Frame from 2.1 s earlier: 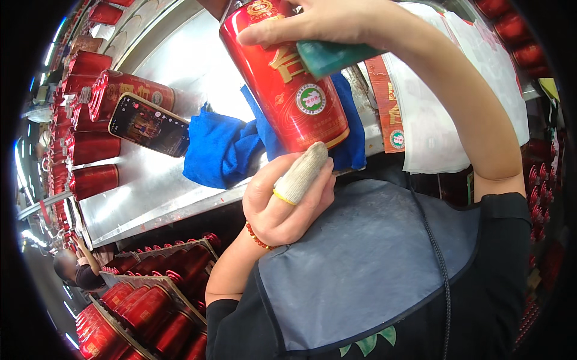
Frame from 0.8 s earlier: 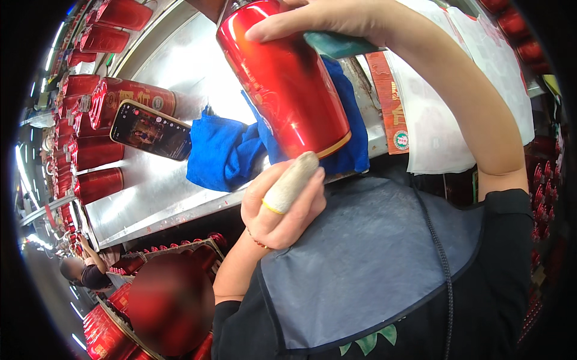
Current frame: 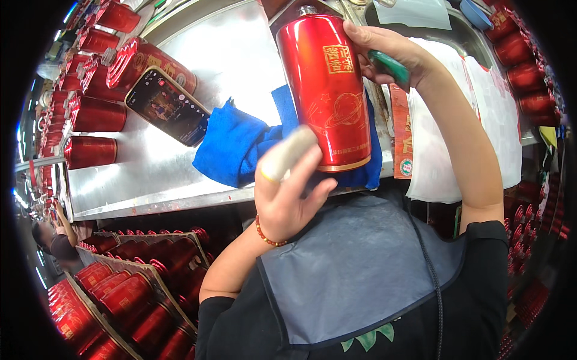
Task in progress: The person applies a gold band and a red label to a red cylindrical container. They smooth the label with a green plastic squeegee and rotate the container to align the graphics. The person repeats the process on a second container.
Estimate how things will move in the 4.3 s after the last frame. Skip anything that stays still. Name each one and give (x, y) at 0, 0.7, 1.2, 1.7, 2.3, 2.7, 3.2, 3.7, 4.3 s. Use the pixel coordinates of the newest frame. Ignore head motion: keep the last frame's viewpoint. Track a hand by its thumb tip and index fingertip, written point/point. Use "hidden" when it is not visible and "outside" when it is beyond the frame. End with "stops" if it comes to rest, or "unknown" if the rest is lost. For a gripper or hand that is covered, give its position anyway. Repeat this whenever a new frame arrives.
red bottle with gold lettering: (326, 92) (317, 95) (317, 127) (504, 294) (473, 254) (504, 247) hidden hidden hidden
green plastic squeegee: (389, 67) (390, 54) (416, 86) (475, 348) (469, 270) (499, 267) (494, 7) outside hidden
left hand: (332, 180)/(316, 146) (340, 187)/(275, 86) (277, 195)/(277, 112) (348, 279)/(389, 154) (342, 257)/(382, 185) (331, 255)/(368, 186) (259, 209)/(265, 182) (245, 188)/(246, 161) (317, 192)/(299, 115)
right hand: (339, 26)/(337, 55) (333, 7)/(334, 35) (352, 41)/(330, 46) (510, 312)/(520, 307) (486, 258)/(488, 261) (518, 243)/(523, 245) unknown

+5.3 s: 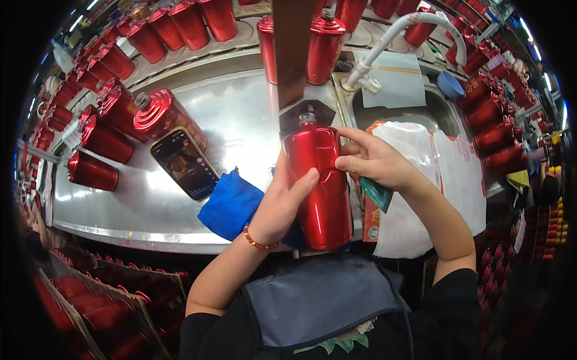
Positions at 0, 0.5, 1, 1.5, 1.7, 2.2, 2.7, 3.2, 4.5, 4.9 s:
red bottle with gold lettering: (319, 184) (315, 185) (308, 176) (310, 173) (311, 174) (313, 174) (314, 174) (313, 173) (309, 169) (304, 171)
green plastic squeegee: (377, 193) (358, 208) (379, 202) (413, 161) (411, 153) (413, 146) (418, 149) (440, 204) hidden (461, 286)
white cover paper sheet: (401, 202) (401, 202) (401, 202) (401, 202) (401, 202) (405, 194) (408, 195) (408, 215) hidden hidden
left hand: (315, 171)/(306, 140) (292, 162)/(299, 142) (295, 184)/(266, 139) (332, 257)/(323, 201) (332, 253)/(327, 204) (335, 251)/(331, 207) (335, 249)/(333, 207) (327, 248)/(326, 201) (312, 224)/(315, 184) (311, 230)/(313, 191)
right hand: (333, 162)/(327, 133) (328, 163)/(330, 129) (356, 165)/(355, 142) (395, 141)/(390, 131) (391, 136)/(383, 125) (391, 138)/(385, 125) (399, 134)/(398, 130) (425, 185)/(423, 169) (419, 221)/(421, 217) (442, 262)/(438, 251)

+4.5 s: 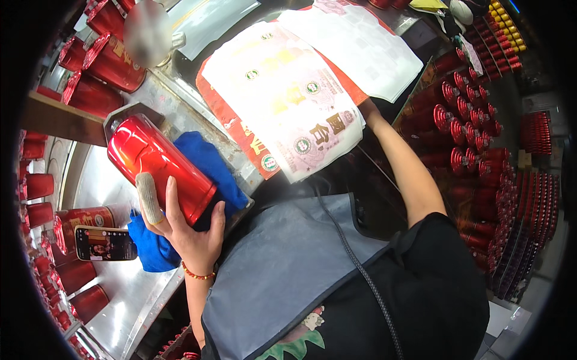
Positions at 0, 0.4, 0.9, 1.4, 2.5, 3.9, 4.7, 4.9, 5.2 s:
green plastic squeegee: hidden (429, 148) (273, 37) (249, 17) (190, 147) (188, 146) (189, 146) (186, 145) (183, 146)
gold-lettered decal label: (257, 58) (257, 58) (254, 49) (216, 23) (177, 158) (175, 163) (168, 165) stops
left hand: (215, 204)/(169, 179) (219, 209)/(173, 185) (220, 206)/(150, 195) (224, 198)/(136, 186) (193, 189)/(143, 176) (202, 191)/(150, 172) (161, 184)/(138, 171) (140, 166)/(117, 160) (133, 164)/(116, 153)
right hand: (349, 104)/(349, 99) (379, 136)/(365, 127) (244, 52)/(233, 44) (210, 17)/(209, 13) (147, 142)/(147, 137) (140, 147)/(146, 139) (141, 144)/(142, 136) (138, 140)/(141, 134) (135, 142)/(141, 136)

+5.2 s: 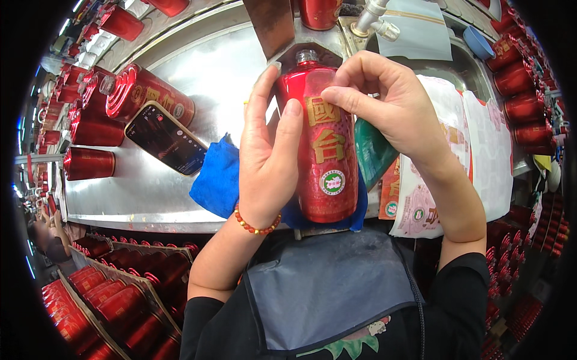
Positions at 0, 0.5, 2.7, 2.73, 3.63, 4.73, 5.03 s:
green plastic squeegee: (374, 151) (374, 153) (378, 149) (378, 149) (359, 54) (370, 124) (368, 136)
gold-lettered decal label: (328, 142) (330, 144) (331, 146) (331, 146) (335, 148) (320, 150) (316, 148)
left hand: (304, 109)/(275, 71) (317, 108)/(282, 69) (315, 93)/(292, 69) (315, 93)/(292, 69) (337, 100)/(299, 72) (299, 106)/(279, 73) (291, 105)/(274, 74)
right hand: (328, 94)/(333, 93) (330, 95)/(337, 93) (335, 89)/(328, 72) (335, 87)/(328, 72) (359, 61)/(343, 38) (370, 120)/(370, 112) (370, 131)/(368, 120)

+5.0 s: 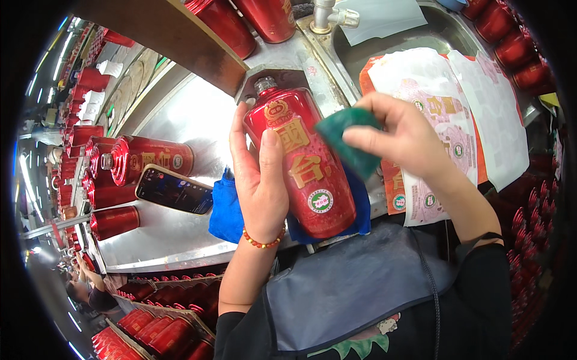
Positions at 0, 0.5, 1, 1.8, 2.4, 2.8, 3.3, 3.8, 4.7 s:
green plastic squeegee: (352, 139) (368, 128) (375, 214) (362, 230) (341, 227) (367, 190) (334, 238) (330, 126) (313, 161)
left hand: (268, 134)/(247, 106) (247, 139)/(247, 111) (296, 212)/(267, 161) (349, 206)/(269, 155) (331, 200)/(280, 159) (340, 207)/(275, 160) (339, 208)/(274, 161) (341, 212)/(278, 162) (342, 217)/(281, 164)
right hand: (351, 135)/(348, 123) (364, 129)/(360, 118) (388, 216)/(373, 214) (376, 223)/(357, 218) (363, 222)/(332, 228) (380, 195)/(353, 183) (354, 223)/(328, 222) (335, 127)/(309, 119) (354, 141)/(308, 130)

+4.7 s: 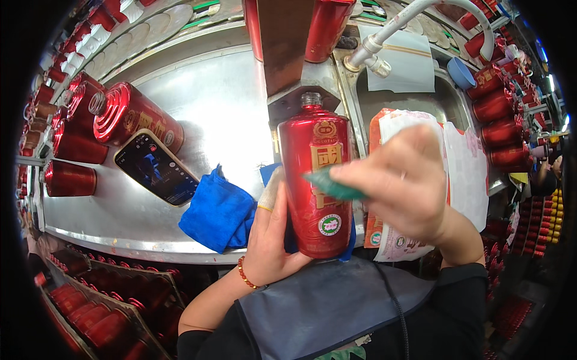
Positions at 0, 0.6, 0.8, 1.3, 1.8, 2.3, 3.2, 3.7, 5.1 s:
green plastic squeegee: (335, 184) (358, 90) (317, 242) (331, 298) (446, 196) (436, 195) (331, 218) (331, 210) (395, 142)
crumpled blue cloth: (217, 212) (217, 212) (217, 212) (225, 206) (317, 146) (317, 153) (222, 218) stops
gold-lettered decal label: (326, 191) (324, 190) (326, 188) (326, 188) hidden hidden (326, 185) (332, 182) (312, 185)
left hand: (322, 241)/(285, 177) (316, 244)/(281, 182) (284, 251)/(260, 205) (227, 216)/(216, 194) (337, 182)/(362, 146) (346, 213)/(364, 192) (332, 245)/(281, 165) (333, 242)/(287, 167) (322, 241)/(269, 159)
right hand: (371, 177)/(347, 156) (363, 98)/(355, 79) (333, 228)/(323, 223) (348, 294)/(337, 291) (436, 204)/(446, 189) (426, 203)/(435, 188) (364, 221)/(346, 202) (358, 216)/(337, 203) (391, 151)/(390, 131)

